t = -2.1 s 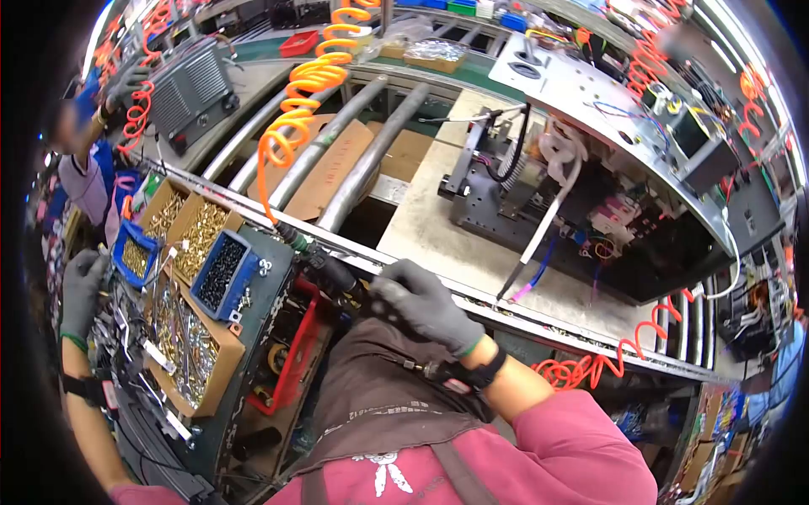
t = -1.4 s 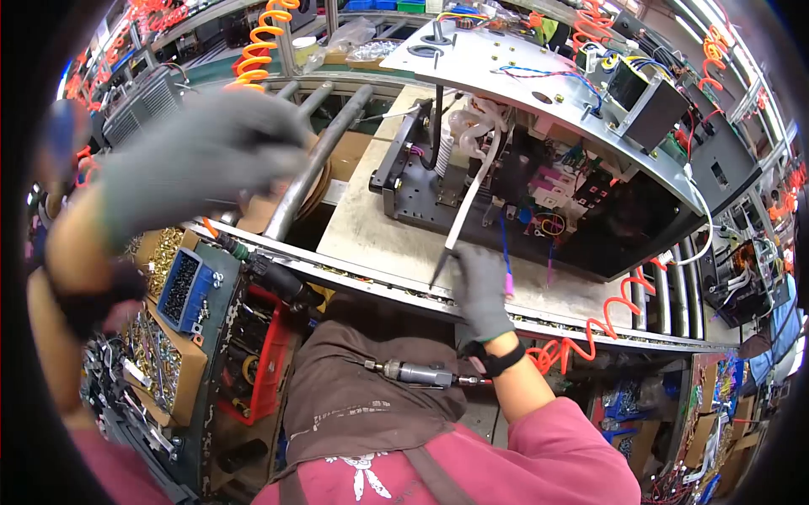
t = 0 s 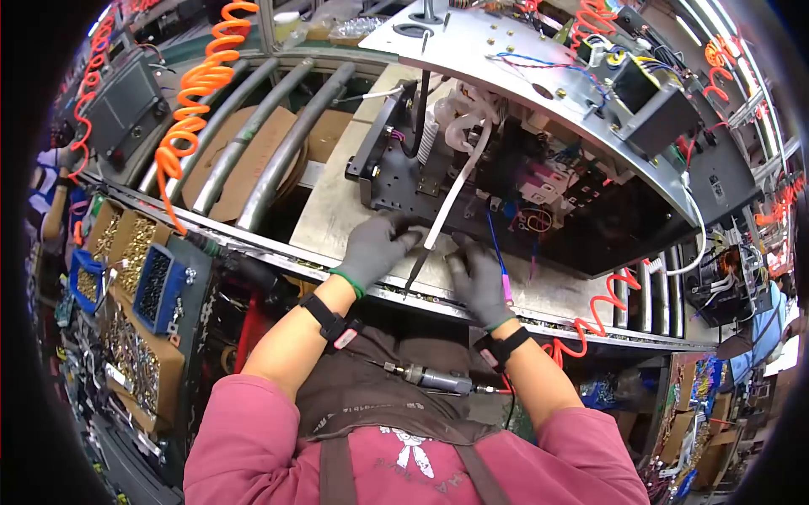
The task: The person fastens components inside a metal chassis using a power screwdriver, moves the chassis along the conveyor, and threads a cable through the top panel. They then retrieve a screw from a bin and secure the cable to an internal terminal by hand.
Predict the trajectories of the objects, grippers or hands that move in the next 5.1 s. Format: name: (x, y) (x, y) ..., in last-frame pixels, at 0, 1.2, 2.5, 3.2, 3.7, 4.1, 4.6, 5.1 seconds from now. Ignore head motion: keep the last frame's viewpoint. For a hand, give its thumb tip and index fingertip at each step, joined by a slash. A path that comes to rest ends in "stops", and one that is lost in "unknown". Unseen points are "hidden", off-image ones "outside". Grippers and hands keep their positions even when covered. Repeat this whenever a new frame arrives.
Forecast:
left hand: (416, 238)/(415, 226) (211, 344)/(177, 330) (204, 338)/(178, 332) (196, 351)/(186, 343) (191, 347)/(181, 339) (190, 357)/(186, 352) (189, 359)/(185, 354) (388, 247)/(391, 237)

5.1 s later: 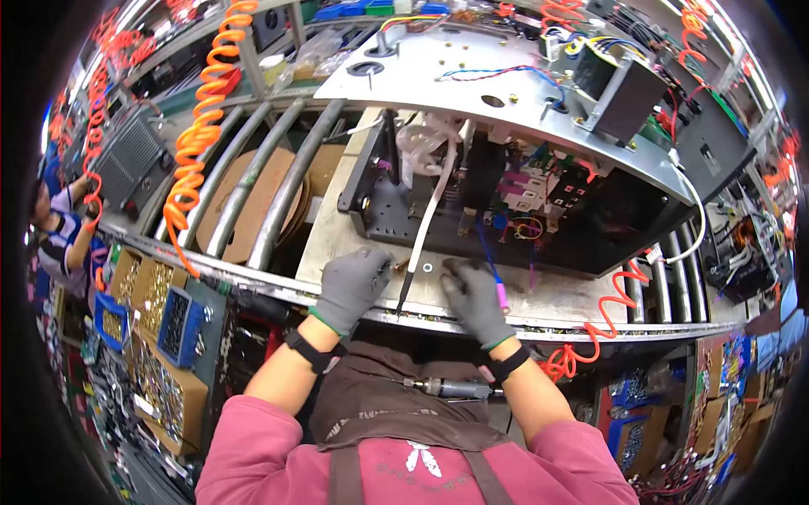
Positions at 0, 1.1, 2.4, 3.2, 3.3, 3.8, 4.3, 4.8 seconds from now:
brass bolt: (401, 264) hidden hidden (436, 236) (436, 236) hidden hidden hidden
left hand: (382, 273)/(383, 263) (429, 205)/(432, 180) (413, 223)/(421, 204) (420, 226)/(425, 230) (426, 222)/(433, 226) (428, 233)/(441, 223) (441, 220)/(439, 197) (428, 192)/(424, 172)
right hand: (443, 279)/(445, 264) (461, 252)/(471, 236) (446, 227)/(455, 212) (436, 246)/(438, 235) (435, 248)/(439, 235) (442, 244)/(449, 227) (442, 230)/(449, 217) (425, 197)/(431, 188)

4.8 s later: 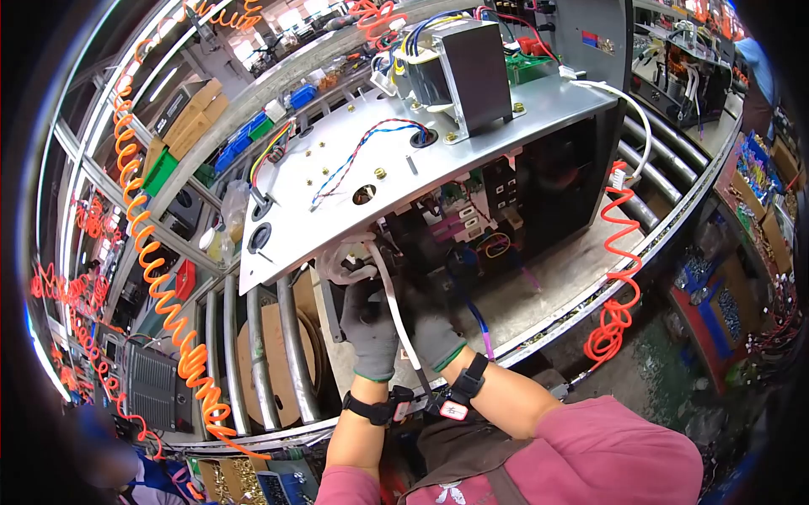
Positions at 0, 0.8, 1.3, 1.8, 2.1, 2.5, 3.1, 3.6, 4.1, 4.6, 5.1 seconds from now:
left hand: (386, 288)/(371, 273) (387, 283)/(375, 266) (383, 281)/(375, 263) (390, 286)/(381, 269) (382, 344)/(377, 332) (408, 355)/(400, 346) (361, 292)/(355, 275) (375, 275)/(357, 263) (367, 272)/(368, 275) (381, 268)/(373, 260) (380, 279)/(381, 275)
right hand: (391, 288)/(390, 275) (390, 282)/(382, 273) (390, 266)/(381, 256) (401, 266)/(394, 262) (432, 298)/(429, 292) (418, 326)/(414, 307) (396, 285)/(390, 270) (393, 302)/(390, 287) (391, 307)/(390, 290) (395, 290)/(397, 277) (394, 288)/(396, 276)

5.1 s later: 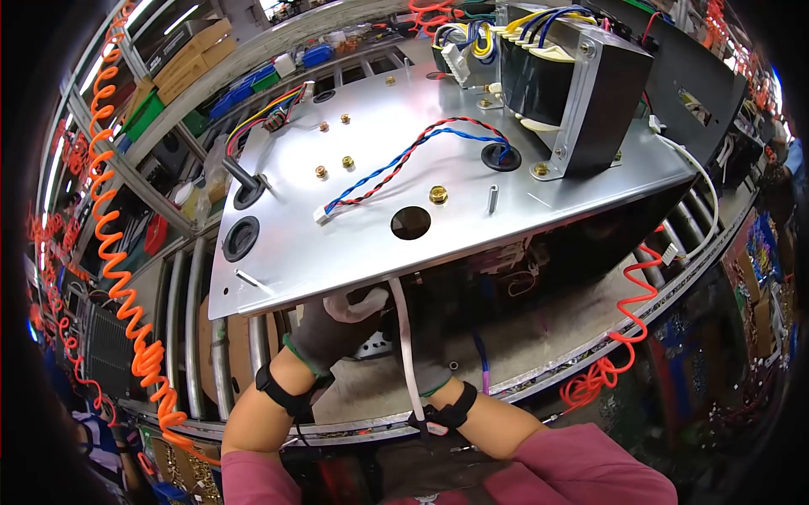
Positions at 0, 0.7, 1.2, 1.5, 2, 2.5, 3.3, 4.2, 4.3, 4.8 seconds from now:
left hand: (374, 302)/(378, 299) (386, 288)/(388, 278) (376, 306)/(372, 287) (360, 321)/(364, 296) (364, 326)/(366, 303) (350, 305)/(339, 282) (371, 308)/(363, 291) (369, 305)/(382, 296) (377, 308)/(387, 296) (383, 297)/(385, 285)
right hand: (386, 306)/(389, 291) (410, 313)/(406, 296) (397, 303)/(392, 286) (387, 289)/(382, 271) (384, 273)/(378, 256) (395, 298)/(386, 281) (391, 324)/(388, 303) (396, 322)/(393, 303) (396, 321)/(395, 300) (383, 323)/(380, 300)

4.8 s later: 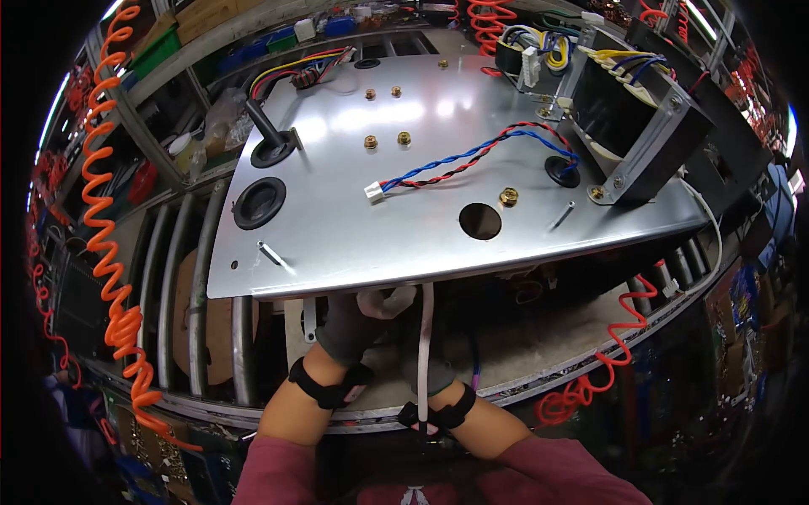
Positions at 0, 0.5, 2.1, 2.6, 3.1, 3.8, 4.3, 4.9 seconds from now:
left hand: (400, 287)/(407, 275) (391, 276)/(400, 258) (393, 272)/(400, 263) (406, 272)/(398, 255) (388, 266)/(397, 261) (390, 274)/(404, 252) (392, 270)/(393, 256) (401, 279)/(396, 254)
right hand: (388, 313)/(386, 288) (397, 312)/(393, 287) (411, 277)/(391, 286) (444, 373)/(446, 359) (452, 374)/(445, 361) (446, 373)/(440, 367) (422, 339)/(422, 325) (413, 290)/(403, 290)

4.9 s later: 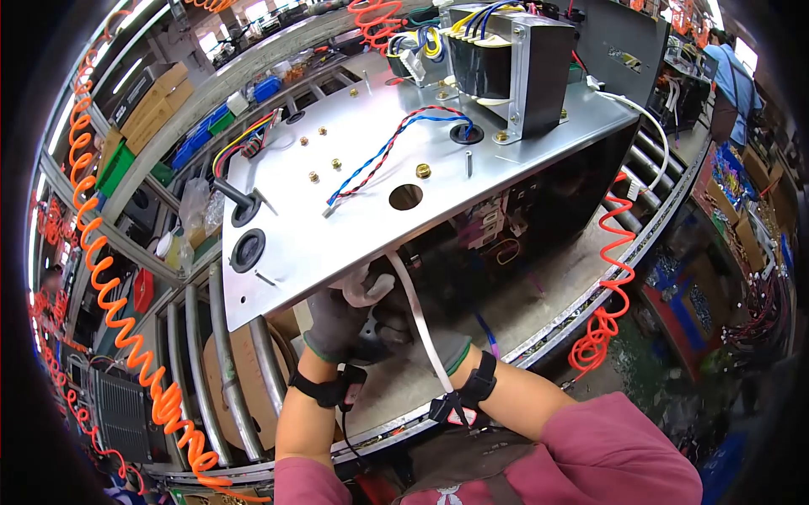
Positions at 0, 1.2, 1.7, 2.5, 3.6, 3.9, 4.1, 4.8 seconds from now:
left hand: (384, 281)/(372, 262) (364, 297)/(377, 295) (365, 299)/(377, 293) (384, 285)/(383, 281) (368, 287)/(376, 297) (378, 285)/(368, 274) (375, 291)/(379, 286) (384, 293)/(387, 291)
right hand: (395, 285)/(387, 288) (393, 297)/(390, 280) (392, 302)/(387, 289) (394, 315)/(395, 288) (384, 316)/(387, 293) (388, 315)/(395, 285) (390, 304)/(386, 294) (390, 320)/(392, 301)

